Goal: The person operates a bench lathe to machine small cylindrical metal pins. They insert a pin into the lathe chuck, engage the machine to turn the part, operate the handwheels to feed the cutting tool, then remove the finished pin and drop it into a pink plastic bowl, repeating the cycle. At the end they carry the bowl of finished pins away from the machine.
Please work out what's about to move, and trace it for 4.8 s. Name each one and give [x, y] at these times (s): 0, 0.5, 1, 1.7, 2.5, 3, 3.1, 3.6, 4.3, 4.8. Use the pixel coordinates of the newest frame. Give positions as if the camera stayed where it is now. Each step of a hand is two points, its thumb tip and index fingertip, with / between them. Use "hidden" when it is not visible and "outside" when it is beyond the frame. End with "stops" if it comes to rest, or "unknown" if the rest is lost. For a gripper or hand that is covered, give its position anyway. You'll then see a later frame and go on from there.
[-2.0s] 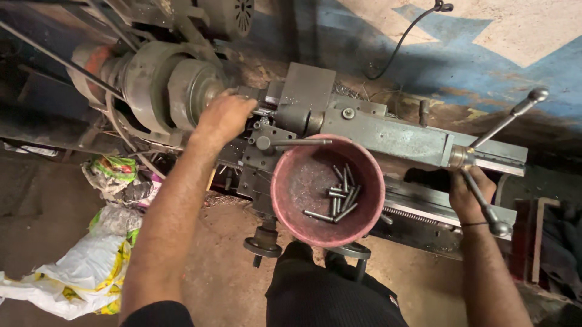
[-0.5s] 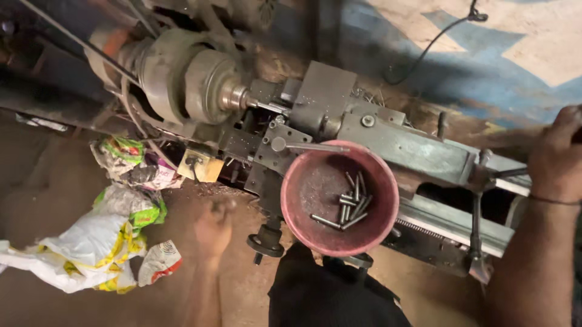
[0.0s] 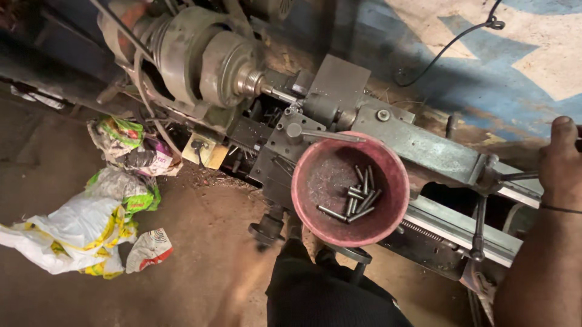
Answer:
small steel pin: [332, 213] [332, 213] [332, 213] [332, 213] [339, 200] [344, 189] [334, 175] [292, 80] [292, 94] [292, 98]
left hand: [281, 243]/[275, 242] [251, 225]/[264, 227] [286, 245]/[250, 224] [237, 234]/[249, 223] [340, 210]/[337, 209] [341, 196]/[335, 190] [337, 182]/[336, 175] [293, 85]/[294, 74] [283, 94]/[284, 96] [285, 95]/[284, 97]
right hand: [563, 122]/[552, 133] [565, 123]/[555, 132] [564, 121]/[542, 142] [576, 123]/[550, 131] [502, 196]/[473, 196] [499, 194]/[460, 199] [499, 193]/[460, 199] [499, 197]/[463, 199] [472, 202]/[467, 205] [500, 168]/[507, 152]

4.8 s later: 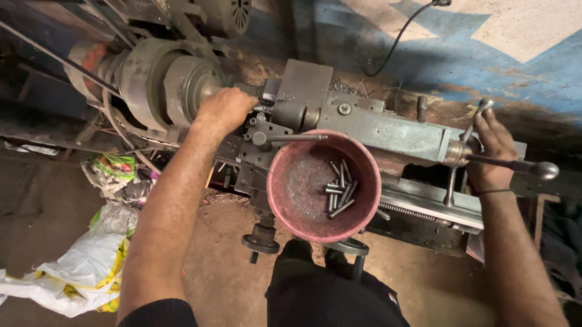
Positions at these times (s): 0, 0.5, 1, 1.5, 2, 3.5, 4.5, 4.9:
small steel pin: hidden hidden hidden hidden hidden hidden [261, 125] [260, 88]
left hand: [250, 105]/[251, 107] [248, 104]/[248, 104] [216, 190]/[207, 185] [278, 250]/[263, 242] [247, 245]/[254, 232] [218, 228]/[220, 232] [265, 142]/[266, 134] [250, 96]/[255, 84]
right hand: [469, 139]/[473, 123] [577, 232]/[530, 233] [530, 90]/[544, 81] [515, 98]/[525, 100] [518, 98]/[517, 103] [517, 199]/[490, 208] [477, 162]/[459, 164] [448, 164]/[452, 164]

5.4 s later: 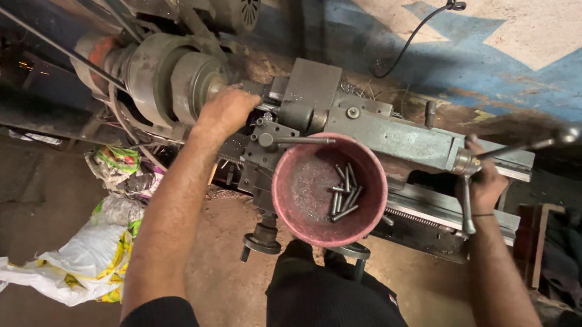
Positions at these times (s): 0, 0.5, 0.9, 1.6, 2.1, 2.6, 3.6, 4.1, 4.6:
left hand: [246, 106]/[252, 106] [249, 105]/[251, 105] [238, 127]/[235, 108] [256, 238]/[254, 243] [263, 244]/[267, 238] [268, 249]/[262, 239] [220, 239]/[218, 230] [275, 220]/[265, 211] [338, 191]/[335, 188]
right hand: [465, 160]/[470, 148] [524, 216]/[510, 211] [561, 197]/[547, 179] [535, 106]/[538, 109] [533, 112]/[539, 115] [532, 111]/[535, 116] [575, 116]/[544, 124] [524, 201]/[481, 201] [465, 177]/[444, 180]

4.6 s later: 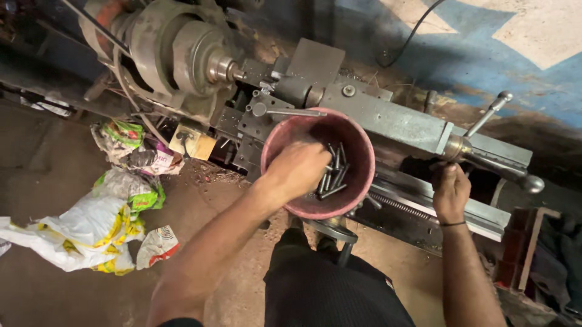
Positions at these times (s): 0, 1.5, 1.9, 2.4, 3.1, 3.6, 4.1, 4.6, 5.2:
small steel pin: [327, 168] [262, 78] [264, 79] [256, 79] stops
left hand: [323, 166]/[321, 163] [247, 80]/[253, 79] [254, 75]/[252, 79] [236, 90]/[233, 66] [264, 222]/[262, 219] [234, 209]/[242, 214] [262, 227]/[242, 214] [248, 210]/[229, 209] [216, 196]/[219, 200]
right hand: [454, 165]/[434, 169] [455, 142]/[471, 122] [466, 186]/[464, 176] [538, 215]/[522, 204] [517, 90]/[530, 93] [522, 95]/[527, 100] [524, 100]/[525, 104] [524, 93]/[519, 100] [497, 191]/[470, 206]

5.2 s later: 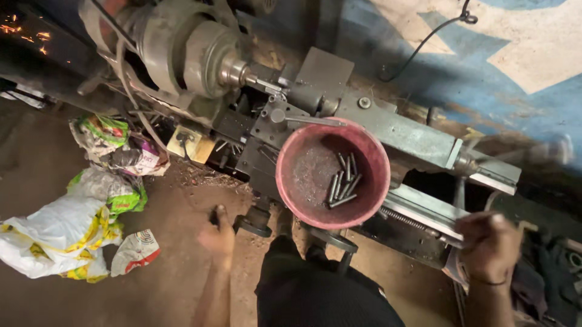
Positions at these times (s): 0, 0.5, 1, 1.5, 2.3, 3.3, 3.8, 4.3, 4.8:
small steel pin: hidden hidden [331, 157] [275, 75] [275, 88] [267, 85] stops
left hand: [219, 202]/[221, 206] [335, 188]/[331, 181] [336, 161]/[330, 153] [269, 76]/[275, 70] [265, 86]/[266, 87] [258, 230]/[256, 232] [240, 216]/[248, 220] [269, 234]/[244, 223] [230, 216]/[236, 216]
right hand: [501, 207]/[474, 221] [477, 178]/[437, 178] [454, 181]/[445, 175] [452, 177]/[452, 173] [525, 233]/[514, 236] [530, 111]/[535, 120] [528, 119]/[528, 128] [523, 114]/[525, 124] [559, 143]/[528, 152]

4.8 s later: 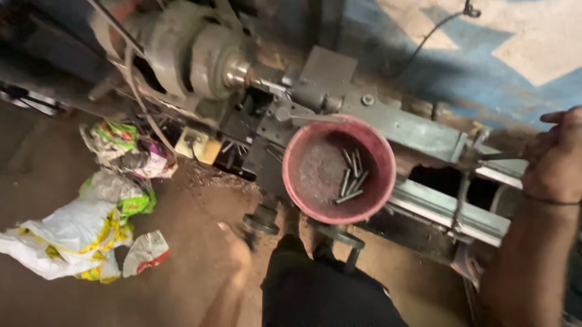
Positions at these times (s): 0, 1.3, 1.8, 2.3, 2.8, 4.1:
small steel pin: hidden [348, 160] [277, 73] [279, 90] [278, 87] [272, 87]
left hand: [239, 214]/[244, 214] [346, 167]/[342, 161] [284, 75]/[286, 64] [275, 84]/[272, 86] [270, 85]/[277, 77] [250, 215]/[257, 210]
right hand: [568, 134]/[536, 144] [481, 170]/[445, 171] [454, 172]/[455, 167] [457, 167]/[459, 165] [570, 248]/[531, 249] [528, 106]/[528, 113]

